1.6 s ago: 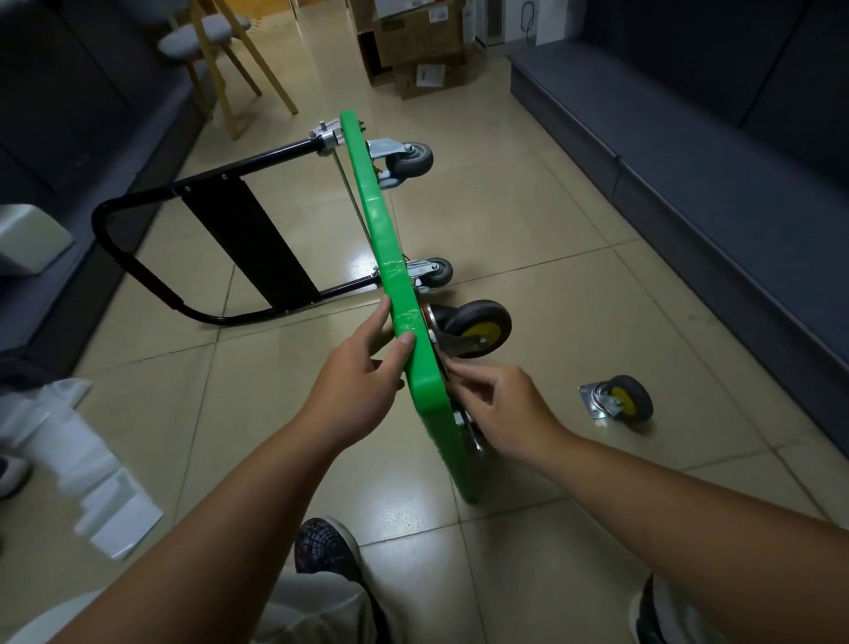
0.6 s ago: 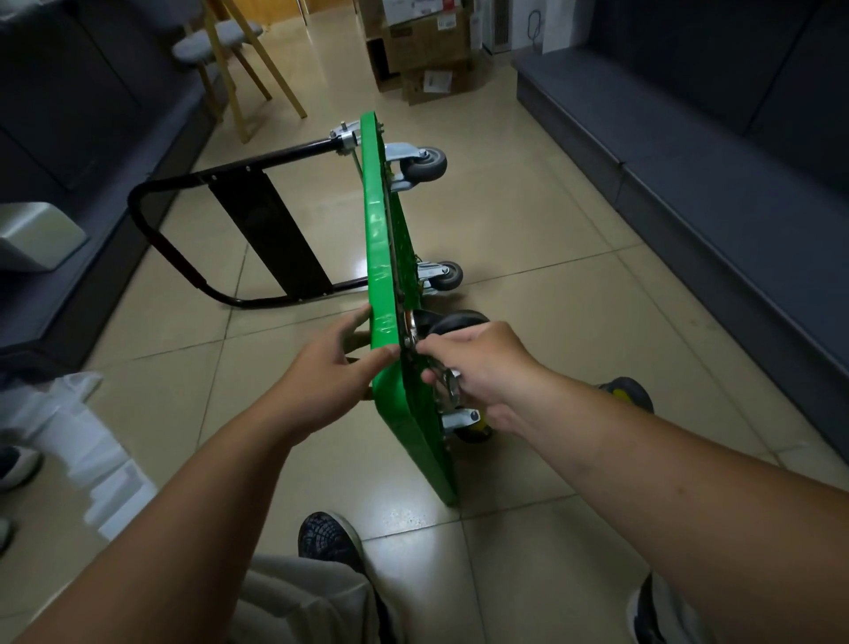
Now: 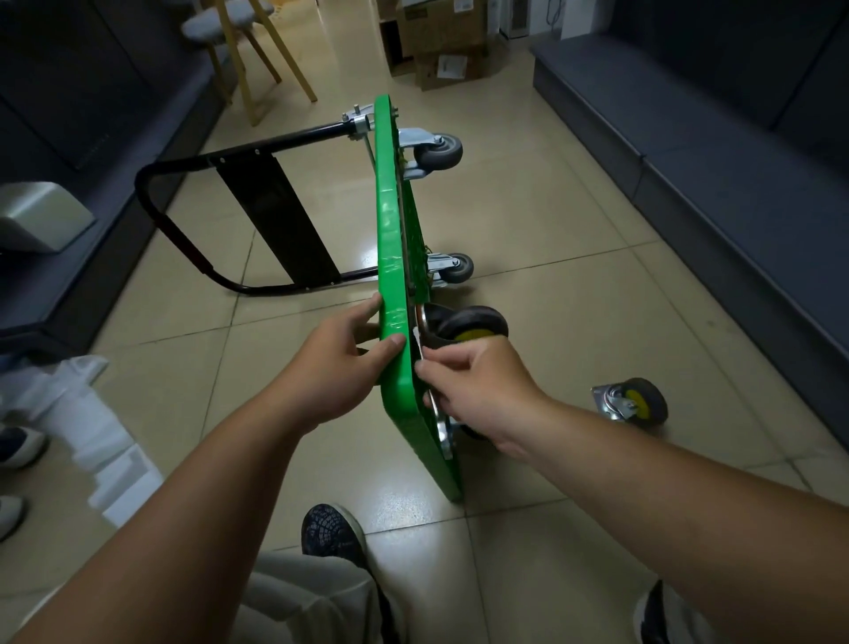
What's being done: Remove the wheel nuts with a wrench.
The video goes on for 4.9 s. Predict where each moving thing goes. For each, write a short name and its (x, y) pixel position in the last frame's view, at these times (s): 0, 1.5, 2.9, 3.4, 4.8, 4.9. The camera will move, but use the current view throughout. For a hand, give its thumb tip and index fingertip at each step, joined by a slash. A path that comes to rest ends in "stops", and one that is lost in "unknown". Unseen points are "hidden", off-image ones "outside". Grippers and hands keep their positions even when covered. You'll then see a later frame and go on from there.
silver open-ended wrench: (432, 396) (447, 391) (482, 402) (454, 345) (474, 379) (464, 380)
left hand: (396, 336)/(397, 282) (419, 342)/(390, 275) (410, 335)/(398, 283) stops
right hand: (417, 364)/(411, 357) (431, 356)/(423, 351) (466, 378)/(461, 361) (431, 334)/(431, 342) (456, 356)/(452, 361) (446, 357)/(440, 359)

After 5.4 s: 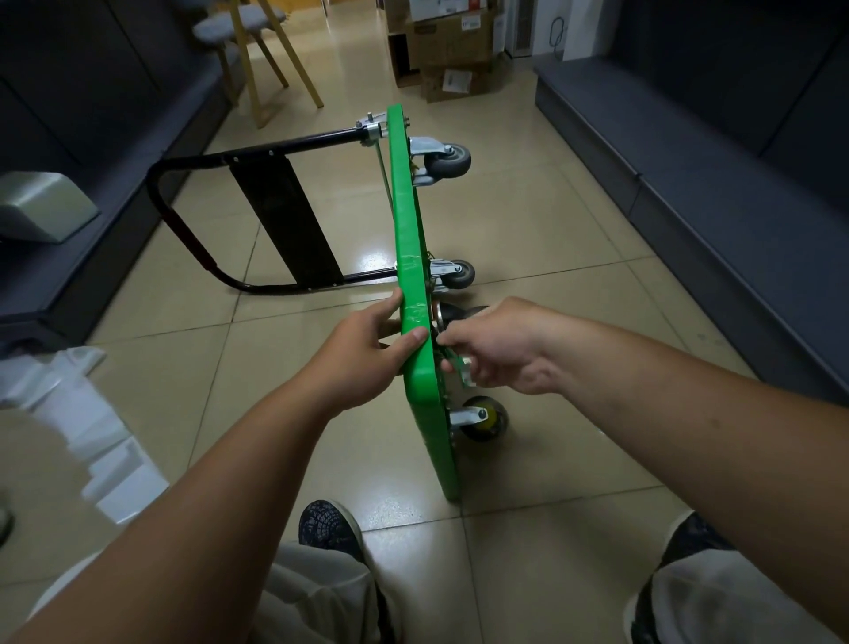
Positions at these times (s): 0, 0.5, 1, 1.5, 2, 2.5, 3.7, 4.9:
silver open-ended wrench: (456, 360) (454, 407) (477, 419) (476, 353) (453, 343) (451, 403) (426, 371) (397, 363)
left hand: (421, 330)/(410, 281) (419, 330)/(409, 280) (423, 331)/(411, 280) (423, 331)/(412, 280) (422, 332)/(410, 283) (421, 330)/(406, 280) (368, 364)/(362, 288) (371, 309)/(352, 266)
right hand: (441, 342)/(435, 353) (436, 383)/(426, 354) (469, 414)/(459, 366) (455, 341)/(457, 341) (434, 329)/(432, 340) (439, 387)/(436, 353) (420, 364)/(422, 330) (388, 340)/(377, 344)

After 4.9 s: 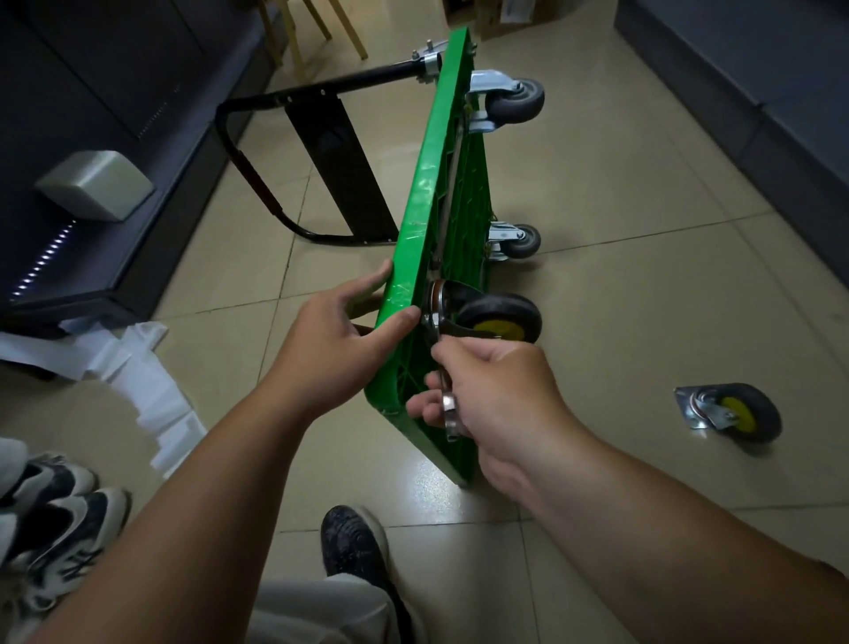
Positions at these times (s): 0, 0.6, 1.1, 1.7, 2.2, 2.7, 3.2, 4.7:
silver open-ended wrench: (444, 378) (424, 401) (457, 377) (451, 403) (437, 370) (435, 401) (481, 384) (580, 503)
left hand: (411, 305)/(388, 248) (411, 308)/(390, 254) (417, 308)/(392, 256) (422, 304)/(396, 250) (427, 305)/(402, 252) (423, 307)/(401, 256) (430, 306)/(405, 253) (430, 312)/(400, 251)
right hand: (433, 347)/(418, 353) (417, 381)/(420, 339) (450, 381)/(444, 333) (448, 371)/(438, 363) (429, 333)/(420, 349) (423, 383)/(415, 360) (483, 389)/(476, 350) (474, 389)/(484, 388)

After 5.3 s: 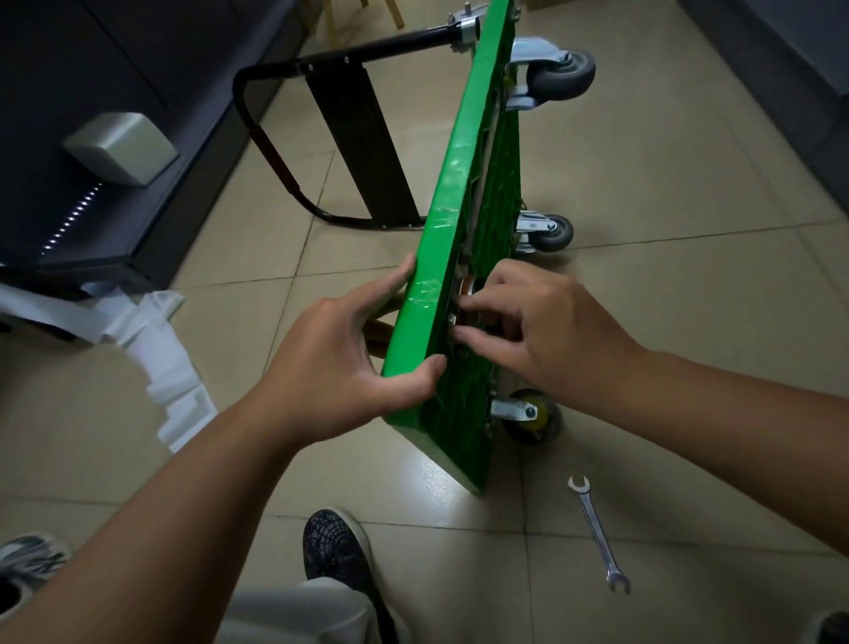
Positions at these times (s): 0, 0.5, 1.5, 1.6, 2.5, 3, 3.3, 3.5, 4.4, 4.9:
right hand: (458, 326)/(458, 305) (460, 329)/(471, 324) (458, 331)/(467, 325) (470, 325)/(472, 332) (447, 328)/(455, 327) (456, 345)/(458, 317) (447, 313)/(455, 322) (449, 319)/(453, 316) (454, 319)/(457, 332) (458, 317)/(473, 315)

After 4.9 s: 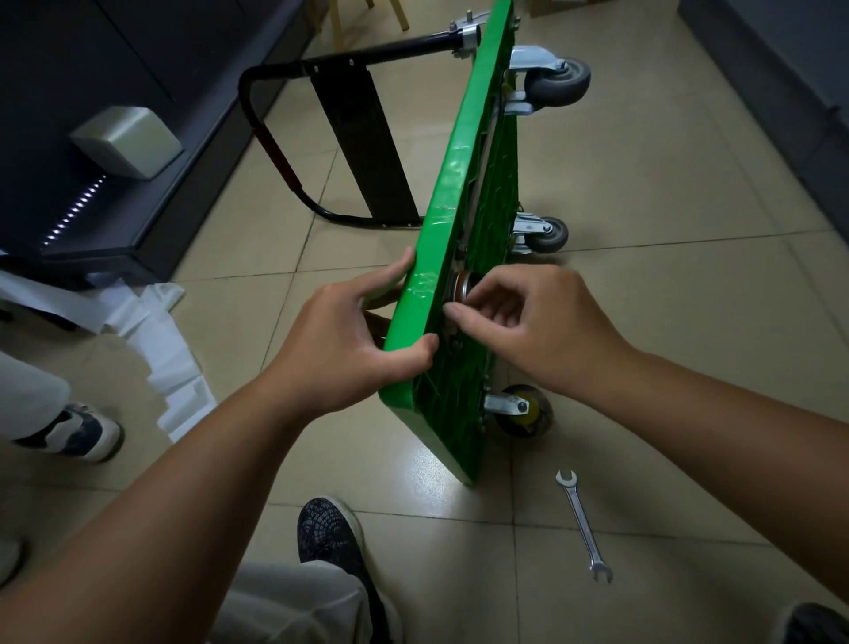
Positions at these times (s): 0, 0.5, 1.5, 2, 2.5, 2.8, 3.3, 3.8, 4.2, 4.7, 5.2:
small silver hex nut: (450, 308) (447, 314) (449, 316) (446, 315) (448, 311) (449, 313) (446, 311) (450, 317) (450, 319) (468, 344) (588, 451)
right hand: (452, 309)/(466, 308) (453, 326)/(457, 315) (454, 329)/(456, 312) (442, 319)/(451, 316) (448, 317)/(450, 314) (443, 324)/(452, 314) (444, 321)/(449, 312) (444, 328)/(450, 314) (444, 329)/(447, 313) (465, 359)/(473, 341) (588, 462)/(590, 458)

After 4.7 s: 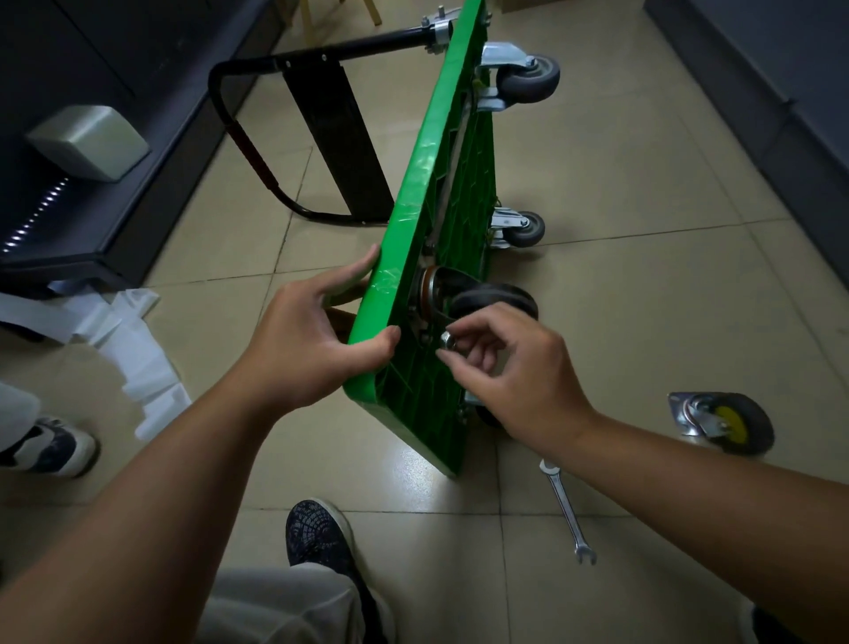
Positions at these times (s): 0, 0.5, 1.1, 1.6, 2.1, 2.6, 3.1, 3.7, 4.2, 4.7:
silver open-ended wrench: (568, 511) (568, 511) (568, 511) (568, 511) (554, 502) (496, 413) (496, 380) (476, 408) (477, 385) (471, 393)
small silver hex nut: (447, 339) (569, 439) (582, 463) stops
left hand: (420, 339)/(380, 241) (406, 331)/(386, 239) (400, 332)/(380, 245) (401, 332)/(380, 245) (407, 334)/(387, 245) (424, 341)/(401, 233) (454, 347)/(418, 235) (468, 338)/(428, 235) (475, 342)/(429, 234) (455, 338)/(423, 241)
right hand: (446, 354)/(452, 335) (570, 449)/(571, 445) (581, 470)/(590, 470) (578, 473)/(595, 476) (549, 527)/(562, 519) (496, 423)/(501, 451) (508, 381)/(489, 355) (477, 380)/(449, 382) (480, 381)/(453, 376) (467, 398)/(467, 349)

